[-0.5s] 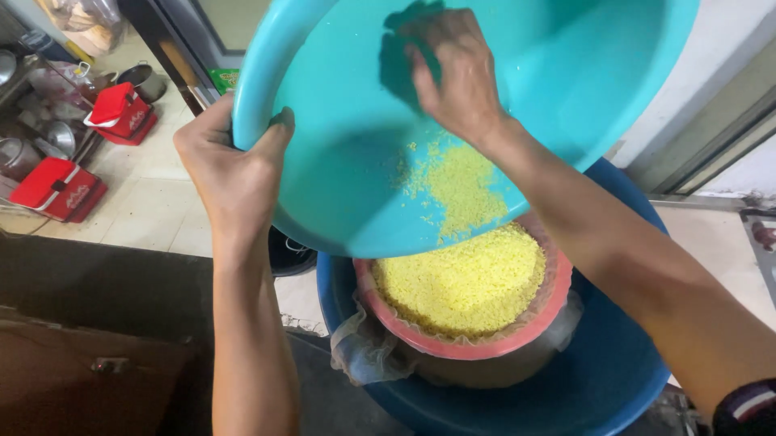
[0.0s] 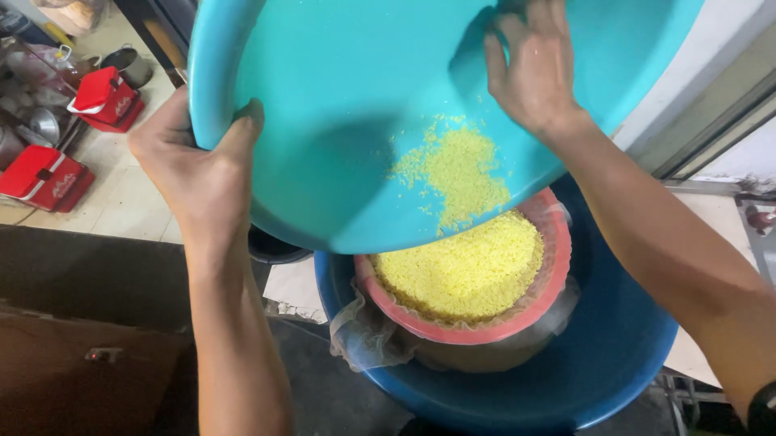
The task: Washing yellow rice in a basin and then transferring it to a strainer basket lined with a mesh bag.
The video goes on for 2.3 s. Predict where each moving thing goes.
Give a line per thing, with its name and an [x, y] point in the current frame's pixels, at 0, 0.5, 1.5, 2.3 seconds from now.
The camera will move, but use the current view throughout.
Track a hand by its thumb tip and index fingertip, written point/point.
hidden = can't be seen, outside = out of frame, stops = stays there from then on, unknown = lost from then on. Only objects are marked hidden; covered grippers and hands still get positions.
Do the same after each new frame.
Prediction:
turquoise plastic basin: [424, 97] [439, 89] [446, 107] [450, 109]
small clump of yellow rice: [458, 172] [440, 144] [443, 127] [437, 122]
left hand: [247, 110]/[247, 95] [275, 131]/[281, 120] [288, 137]/[286, 140] [279, 146]/[270, 146]
right hand: [493, 46]/[499, 37] [440, 144]/[451, 98] [491, 206]/[496, 196] [681, 131]/[639, 132]

